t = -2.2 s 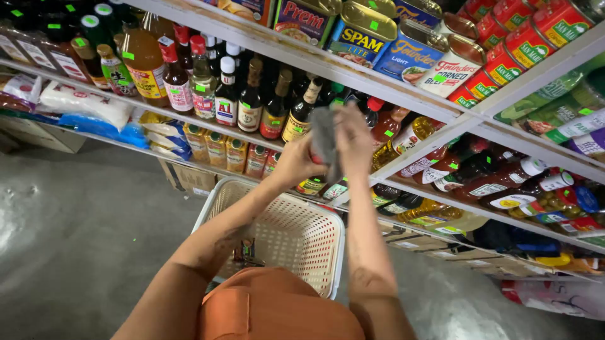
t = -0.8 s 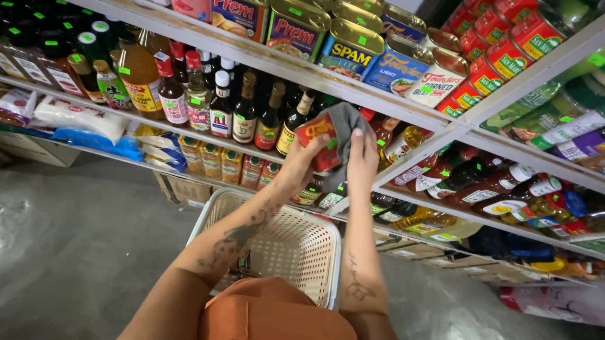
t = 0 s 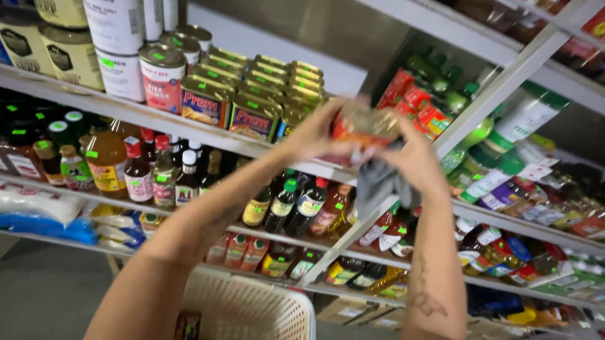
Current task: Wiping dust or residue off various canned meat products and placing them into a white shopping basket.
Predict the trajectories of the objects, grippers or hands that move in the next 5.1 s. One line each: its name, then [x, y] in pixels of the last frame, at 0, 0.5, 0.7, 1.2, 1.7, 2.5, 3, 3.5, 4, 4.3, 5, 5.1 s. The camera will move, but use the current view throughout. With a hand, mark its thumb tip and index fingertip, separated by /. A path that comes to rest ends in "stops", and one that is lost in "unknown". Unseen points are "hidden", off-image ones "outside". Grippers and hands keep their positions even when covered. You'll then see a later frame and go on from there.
gray cloth: [380, 181] [385, 143] [382, 142] [379, 146] [378, 151] [374, 158] [374, 159] [373, 161] [249, 321] [243, 323] [261, 303] [271, 290]
red rectangular meat can: [364, 132] [366, 97] [361, 98] [354, 110] hidden hidden hidden hidden hidden hidden hidden hidden
dark blue Founders can: hidden hidden hidden hidden hidden hidden hidden hidden outside [236, 335] [238, 302] [238, 291]
left hand: [357, 152]/[362, 104] [355, 101]/[362, 70] [352, 103]/[358, 77] [344, 113]/[346, 92] [337, 113]/[335, 107] [339, 114]/[336, 112] [350, 101]/[340, 110] [323, 149]/[325, 143] [230, 307]/[228, 310] [228, 320]/[229, 321] [241, 318]/[239, 299] [241, 306]/[233, 287]
right hand: [368, 156]/[380, 113] [374, 108]/[389, 79] [371, 110]/[384, 81] [362, 120]/[370, 96] [364, 128]/[366, 111] [369, 127]/[362, 123] [366, 127]/[352, 118] [359, 159]/[361, 158] [252, 301]/[255, 301] [239, 328]/[244, 301] [254, 306]/[256, 282] [266, 276]/[268, 263]

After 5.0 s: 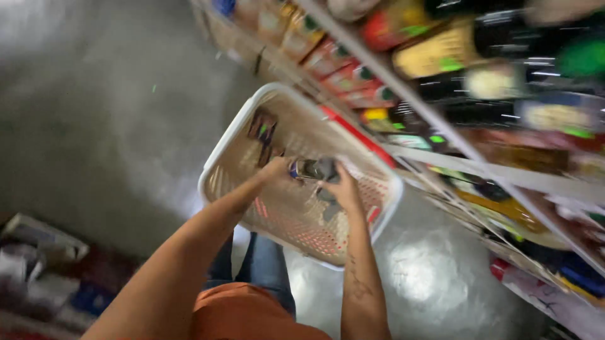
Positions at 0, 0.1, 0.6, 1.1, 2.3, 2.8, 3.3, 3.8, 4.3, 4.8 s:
gray cloth: [328, 184] [353, 187] [404, 187] [455, 188] [427, 247] [511, 251] [428, 209] [489, 193] [520, 184] [444, 237]
dark blue Founders can: [305, 169] [316, 166] [395, 203] [411, 157] [452, 206] [459, 227] [496, 219] [480, 240] [500, 198] [565, 191]
left hand: [302, 186]/[306, 163] [311, 182]/[310, 154] [386, 193]/[412, 170] [415, 124]/[413, 110] [437, 147]/[426, 142] [461, 160]/[475, 154] [478, 189]/[475, 112] [443, 255]/[488, 159] [470, 123]/[488, 116] [507, 140]/[487, 56]
right hand: [320, 183]/[333, 159] [356, 171]/[363, 154] [455, 163]/[442, 142] [496, 210]/[516, 193] [512, 199]/[529, 160] [470, 273]/[549, 215] [500, 182]/[489, 153] [536, 193]/[509, 187] [484, 218]/[521, 180] [533, 253]/[517, 177]

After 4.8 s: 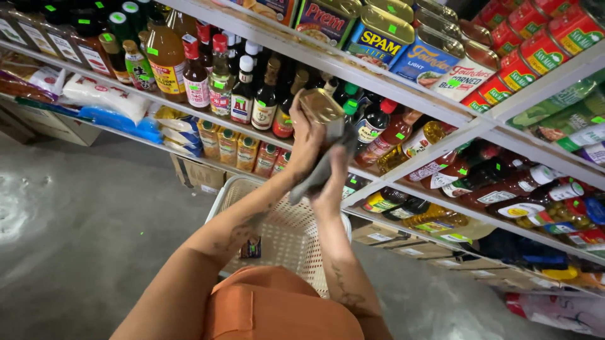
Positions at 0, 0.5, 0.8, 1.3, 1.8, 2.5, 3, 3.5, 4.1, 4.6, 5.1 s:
gray cloth: [321, 168] [374, 137] [336, 128] [361, 126] [369, 113] [337, 133] [449, 147] [538, 39] [473, 42] [464, 49] [467, 52]
dark blue Founders can: [321, 115] [337, 129] [330, 138] [335, 125] [328, 124] [332, 128] [404, 94] outside [448, 5] [430, 12] [435, 6]
left hand: [319, 114]/[300, 90] [339, 152]/[325, 107] [329, 146]/[335, 121] [341, 130]/[326, 115] [316, 112]/[326, 110] [325, 149]/[321, 111] [407, 107]/[393, 54] outside outside outside outside
right hand: [352, 152]/[337, 128] [405, 130]/[396, 120] [355, 121]/[354, 110] [374, 120]/[372, 112] [383, 115]/[383, 107] [342, 123]/[347, 117] [453, 101]/[465, 69] outside [457, 15]/outside [451, 24]/[450, 9] [457, 27]/[448, 15]

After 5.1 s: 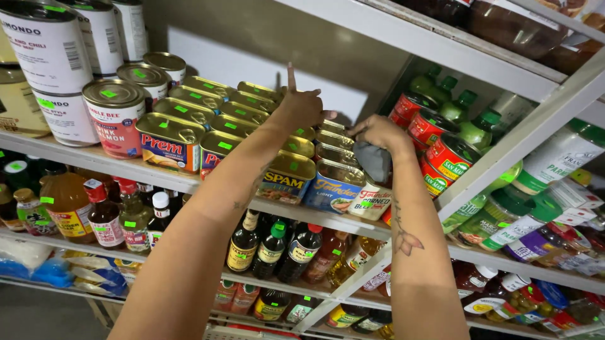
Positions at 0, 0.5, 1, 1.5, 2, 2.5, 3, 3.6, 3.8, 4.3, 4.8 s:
gray cloth: [373, 161] [352, 228] outside outside outside [256, 308] [223, 259] [222, 250] [241, 290] [197, 275] [186, 279]
dark blue Founders can: outside outside outside outside outside [190, 297] [193, 293] [178, 277] [192, 279] [202, 260] [158, 268]
left hand: [335, 115]/[313, 114] [327, 194]/[328, 181] [211, 339]/outside outside outside [207, 314]/[195, 278] [215, 304]/[207, 265] [183, 253]/[193, 245] [176, 245]/[194, 244] [205, 255]/[219, 237] [164, 241]/[203, 243]
right hand: [359, 142]/[349, 133] [329, 187]/[336, 173] outside/[236, 332] [228, 337]/[234, 334] outside [270, 289]/[273, 286] [207, 252]/[232, 231] [223, 246]/[239, 222] [243, 256]/[223, 251] [177, 291]/[210, 256] [167, 301]/[198, 269]

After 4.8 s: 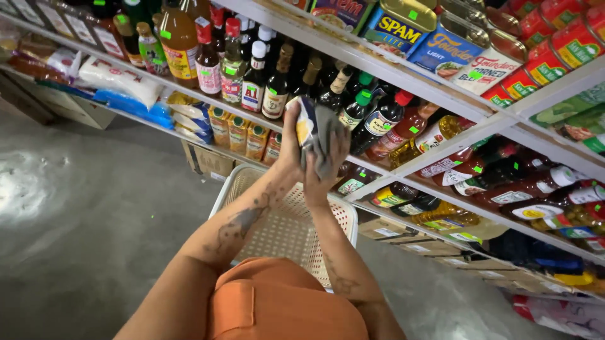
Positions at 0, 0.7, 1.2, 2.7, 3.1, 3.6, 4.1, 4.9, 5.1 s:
gray cloth: [325, 137] [332, 134] [386, 148] [482, 17] [484, 14] [473, 18] [435, 139] [279, 190] [281, 191]
dark blue Founders can: [305, 125] [323, 162] [385, 99] outside outside outside hidden hidden hidden
left hand: [299, 107]/[326, 114] [333, 176]/[323, 117] [395, 131]/[368, 57] outside outside outside [400, 129]/[403, 114] [267, 189]/[258, 188] [262, 183]/[252, 181]
right hand: [311, 150]/[333, 131] [337, 133]/[340, 105] [370, 148]/[409, 99] outside outside outside [361, 152]/[372, 120] [288, 188]/[289, 186] [284, 187]/[284, 185]

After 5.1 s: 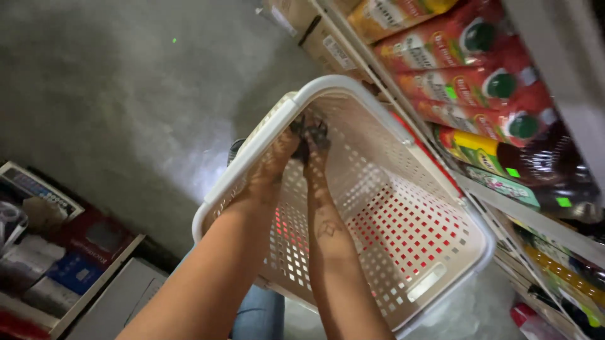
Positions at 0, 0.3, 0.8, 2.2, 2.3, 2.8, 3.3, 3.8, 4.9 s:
gray cloth: [308, 140] [297, 173] [371, 221] [351, 297] [342, 283] [299, 274] [297, 247] [310, 234] hidden
dark blue Founders can: [304, 123] [303, 148] [392, 179] [263, 235] [256, 227] [235, 190] [302, 247] [311, 208] hidden
white shopping basket: [345, 208] [345, 208] [345, 208] [295, 207] [282, 193] [242, 162] [222, 134] [195, 144] [195, 144]
red shopping basket: [425, 156] [425, 156] [425, 156] [268, 300] [264, 293] [237, 312] [357, 161] [352, 210] [352, 210]
left hand: [291, 121]/[277, 109] [293, 147]/[280, 126] [393, 211]/[382, 159] [265, 256]/[262, 214] [258, 247]/[252, 205] [237, 210]/[230, 162] [295, 274]/[311, 221] [316, 232]/[315, 191] unknown
right hand: [316, 139]/[315, 133] [308, 166]/[306, 155] [396, 222]/[392, 199] [354, 271]/[352, 257] [344, 260]/[340, 249] [313, 251]/[312, 233] [305, 212]/[325, 203] [317, 209]/[316, 206] unknown

